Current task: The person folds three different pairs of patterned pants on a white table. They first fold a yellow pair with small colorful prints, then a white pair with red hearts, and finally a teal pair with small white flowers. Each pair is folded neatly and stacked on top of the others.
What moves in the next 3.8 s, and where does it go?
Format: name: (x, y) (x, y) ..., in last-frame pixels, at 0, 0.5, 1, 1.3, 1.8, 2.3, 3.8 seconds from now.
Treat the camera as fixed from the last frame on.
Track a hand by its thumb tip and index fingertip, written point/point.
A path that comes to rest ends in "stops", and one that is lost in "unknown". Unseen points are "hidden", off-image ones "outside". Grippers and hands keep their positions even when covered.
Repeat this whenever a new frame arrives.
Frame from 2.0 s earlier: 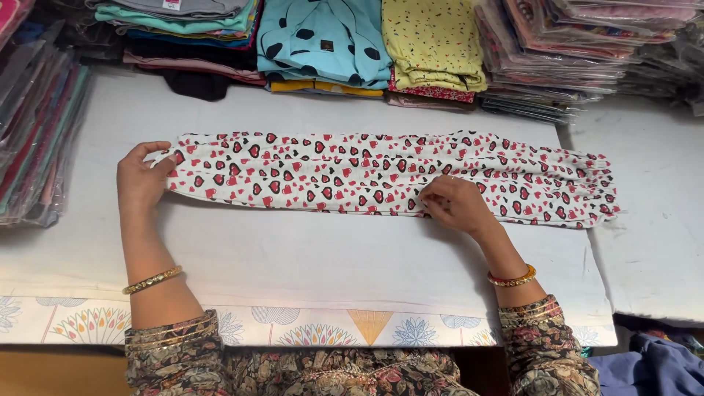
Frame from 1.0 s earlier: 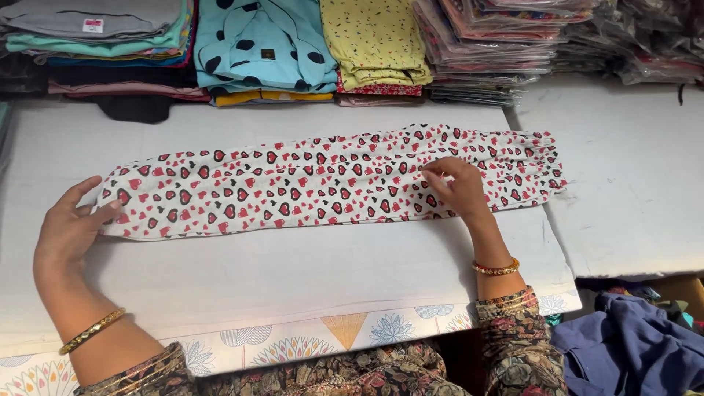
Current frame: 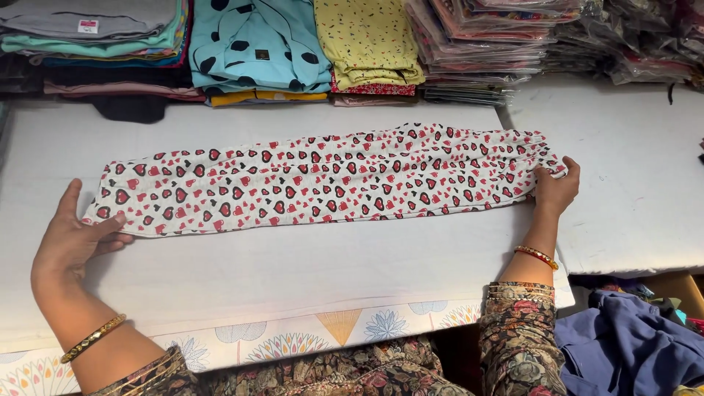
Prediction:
white pants with red hearts: (328, 179) (307, 184) (308, 120) (324, 178) (332, 173) (340, 174) (297, 183)
left hand: (121, 216)/(68, 186) outside (30, 132)/(25, 113) (81, 217)/(90, 201) (87, 174)/(88, 163) (97, 159)/(90, 161) (262, 163)/(270, 143)
right hand: (537, 167)/(566, 160) (624, 114)/(643, 97) (566, 124)/(579, 116) (534, 165)/(542, 154) (511, 141)/(519, 136) (460, 154)/(465, 142) (302, 167)/(295, 139)

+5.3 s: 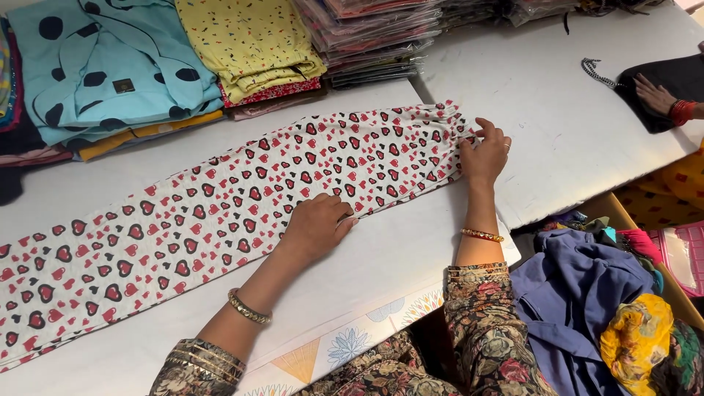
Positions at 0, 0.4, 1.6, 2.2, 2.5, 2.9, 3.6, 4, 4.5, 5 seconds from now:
white pants with red hearts: (236, 209) (224, 226) (224, 226) (224, 226) (233, 231) (250, 229) (337, 191) (326, 193) (311, 209) (311, 200)
left hand: (349, 218)/(347, 213) (355, 235)/(362, 202) (103, 299)/(65, 264) outside outside outside (322, 180)/(302, 152) (321, 251)/(331, 240) (296, 203)/(268, 179) (258, 232)/(254, 226)
right hand: (466, 138)/(481, 121) (357, 163)/(354, 137) (433, 114)/(445, 126) (380, 137)/(383, 118) (383, 140)/(385, 123) (367, 152)/(364, 129) (348, 153)/(344, 140) (330, 176)/(324, 142) (270, 134)/(259, 115) (318, 177)/(309, 166)

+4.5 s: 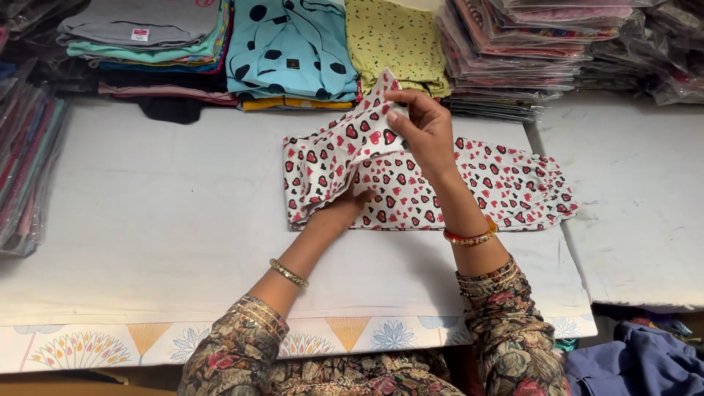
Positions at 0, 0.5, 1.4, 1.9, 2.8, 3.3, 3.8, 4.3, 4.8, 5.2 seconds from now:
white pants with red hearts: (412, 185) (403, 186) (405, 184) (411, 188) (415, 185) (375, 189) (355, 194) (358, 194) (363, 189) (401, 191)
left hand: (377, 194)/(359, 167) (334, 209)/(331, 204) (326, 238)/(324, 226) (288, 191)/(289, 185) (298, 192)/(299, 170) (242, 195)/(246, 163) (219, 185)/(223, 168) (233, 189)/(230, 166) (242, 207)/(241, 171) (330, 156)/(337, 115)
right hand: (388, 121)/(385, 103) (403, 178)/(399, 166) (393, 164)/(404, 142) (394, 166)/(394, 145) (429, 160)/(438, 139) (406, 169)/(405, 155) (337, 172)/(343, 145) (357, 174)/(355, 162) (355, 213)/(353, 182) (448, 180)/(446, 169)

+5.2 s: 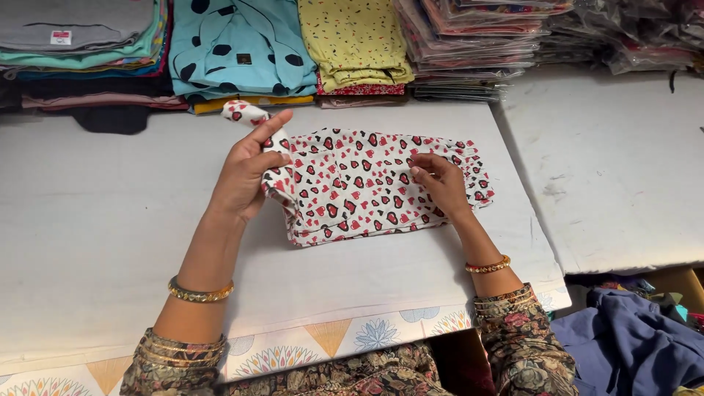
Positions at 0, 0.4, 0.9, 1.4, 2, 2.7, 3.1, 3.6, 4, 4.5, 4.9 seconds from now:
white pants with red hearts: (368, 185) (385, 169) (398, 172) (408, 173) (377, 85) (331, 179) (328, 181) stops
left hand: (289, 159)/(291, 114) (452, 160)/(452, 126) (402, 211)/(406, 176) (401, 217)/(403, 185) (259, 147)/(294, 142) (305, 225)/(285, 179) (296, 234)/(315, 210) (294, 173)/(311, 159) (307, 150)/(286, 124) (306, 198)/(311, 166) (288, 238)/(291, 226)
right hand: (415, 168)/(412, 157) (464, 138)/(446, 141) (460, 154)/(471, 138) (457, 157)/(464, 151) (399, 92)/(391, 34) (364, 247)/(352, 219) (364, 244)/(353, 227) (352, 188)/(346, 169) (340, 152)/(347, 122) (353, 201)/(351, 163) (382, 243)/(377, 212)

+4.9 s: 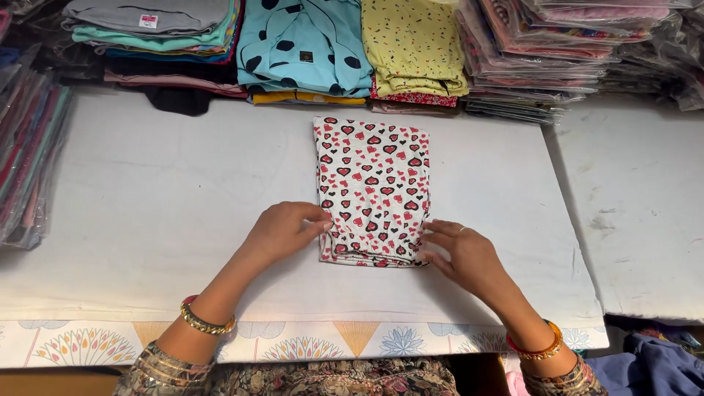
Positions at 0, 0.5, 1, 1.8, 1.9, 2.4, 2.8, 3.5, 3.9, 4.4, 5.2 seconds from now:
white pants with red hearts: (373, 192) (376, 193) (377, 193) (378, 187) (381, 183) (413, 168) outside (408, 37) (404, 26) (421, 22) (421, 22)
left hand: (328, 238)/(331, 226) (343, 215)/(312, 183) (340, 225)/(351, 206) (342, 207)/(359, 193) (346, 204)/(361, 196) (380, 121)/(400, 102) outside (388, 62)/(387, 58) outside outside (333, 164)/(348, 129)
right hand: (419, 258)/(418, 227) (409, 215)/(426, 178) (416, 248)/(429, 203) (434, 214)/(422, 207) (427, 217)/(429, 201) (491, 140)/(480, 125) outside (446, 65)/(450, 64) outside outside (408, 171)/(405, 131)

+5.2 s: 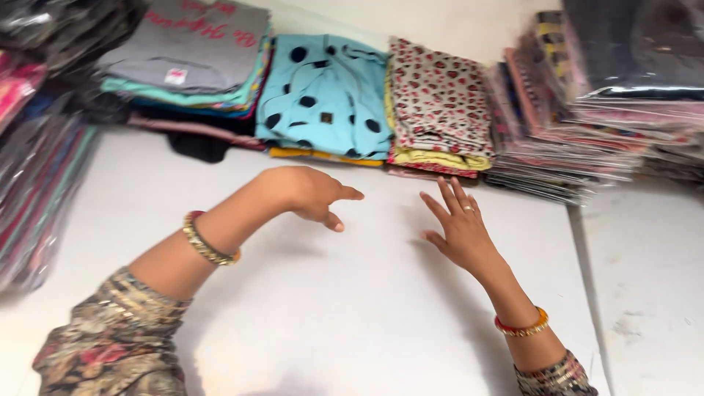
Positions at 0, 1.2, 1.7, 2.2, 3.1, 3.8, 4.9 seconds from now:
teal pants with white flowers: hidden hidden hidden (443, 213) (355, 285) (358, 286) (363, 316)
right hand: (422, 234)/(423, 193) (376, 301)/(368, 265) (380, 310)/(371, 272) (430, 261)/(432, 226) (430, 281)/(450, 251) (438, 279)/(432, 276) (419, 268)/(419, 241)

